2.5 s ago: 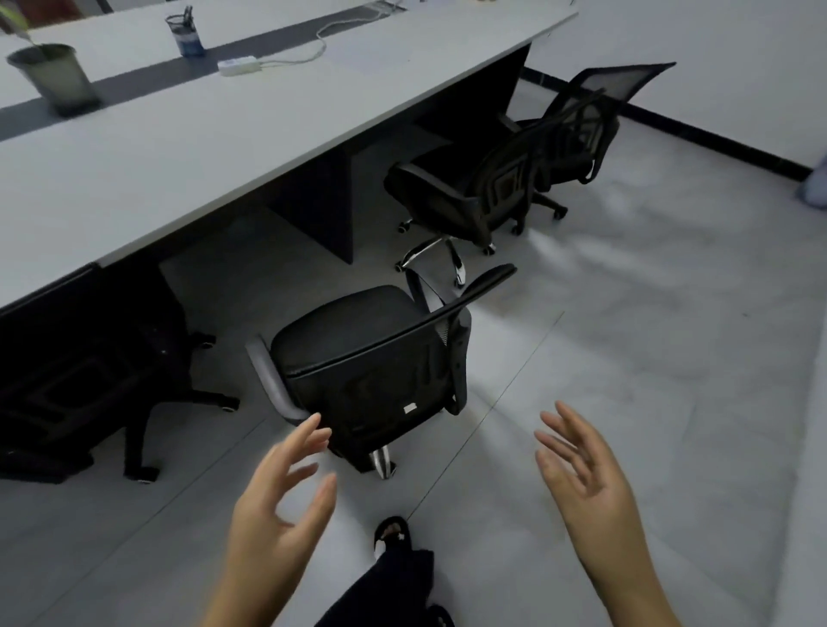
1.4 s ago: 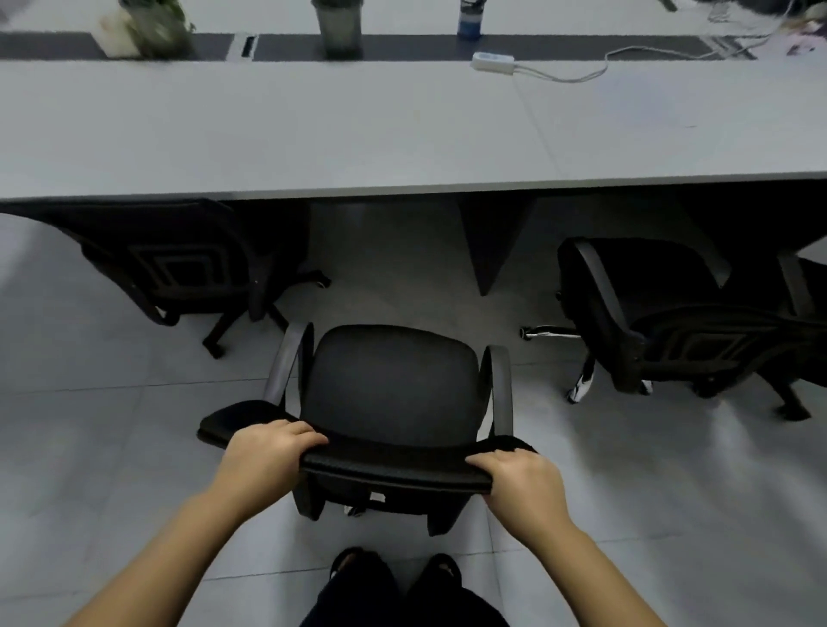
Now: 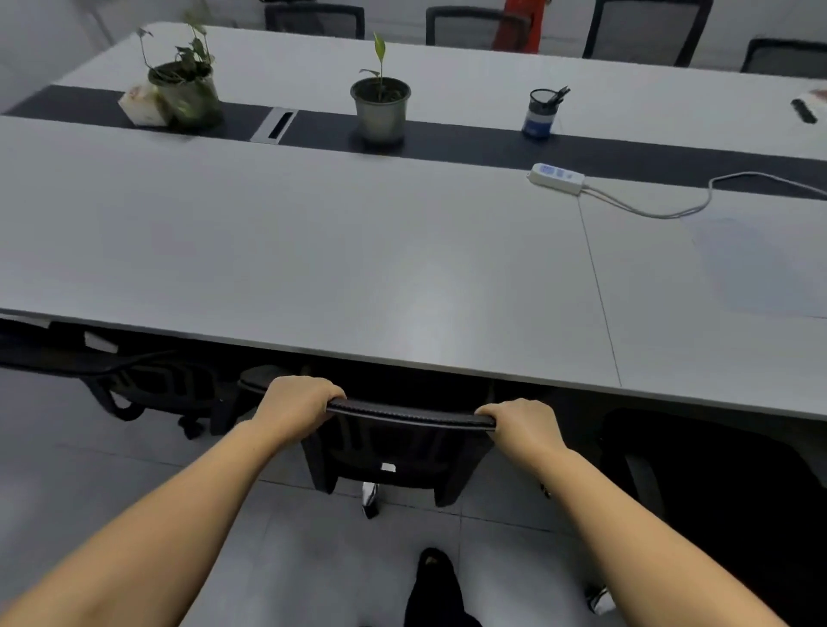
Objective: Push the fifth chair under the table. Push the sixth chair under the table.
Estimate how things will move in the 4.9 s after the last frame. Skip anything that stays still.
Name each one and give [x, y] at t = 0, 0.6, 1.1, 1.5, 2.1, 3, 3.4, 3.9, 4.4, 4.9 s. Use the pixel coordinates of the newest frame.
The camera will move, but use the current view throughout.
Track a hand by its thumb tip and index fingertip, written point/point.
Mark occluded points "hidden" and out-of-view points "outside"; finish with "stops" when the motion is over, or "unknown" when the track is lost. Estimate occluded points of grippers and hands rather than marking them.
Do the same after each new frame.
black office chair with white tag: [385, 433] [377, 419] [461, 434] stops
black mesh office chair: [711, 504] [711, 504] [711, 504] [711, 504] [711, 504] [711, 504] [726, 571] [719, 500] [700, 459] [708, 454]
left hand: [339, 398]/[340, 402] [328, 385]/[337, 377] [284, 563]/[298, 504] outside unknown
right hand: [492, 416]/[471, 413] [469, 403]/[458, 384] [517, 615]/[545, 548] outside unknown

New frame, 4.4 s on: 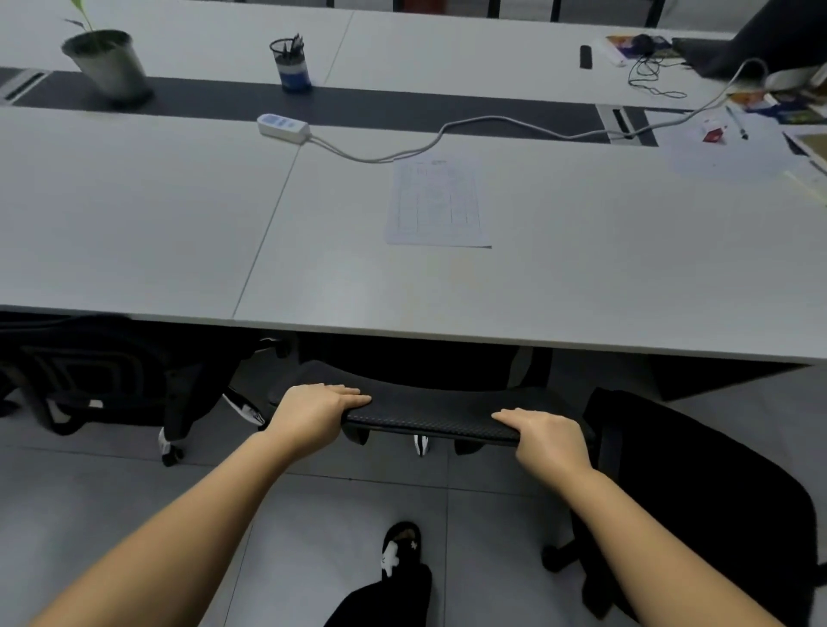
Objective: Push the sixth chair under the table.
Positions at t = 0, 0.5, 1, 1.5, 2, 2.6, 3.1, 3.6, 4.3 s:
black mesh office chair: [426, 394] [427, 388] [420, 377] stops
black mesh office chair: [704, 498] [704, 498] [704, 498] [704, 498] [704, 498] [704, 498] [704, 498] [699, 553] [657, 459]
left hand: [338, 403]/[377, 385] [351, 367]/[382, 349] [383, 408]/[396, 362] outside outside outside outside outside [824, 585]/outside
right hand: [524, 428]/[490, 400] [524, 392]/[490, 369] [511, 445]/[515, 386] outside outside outside outside outside outside

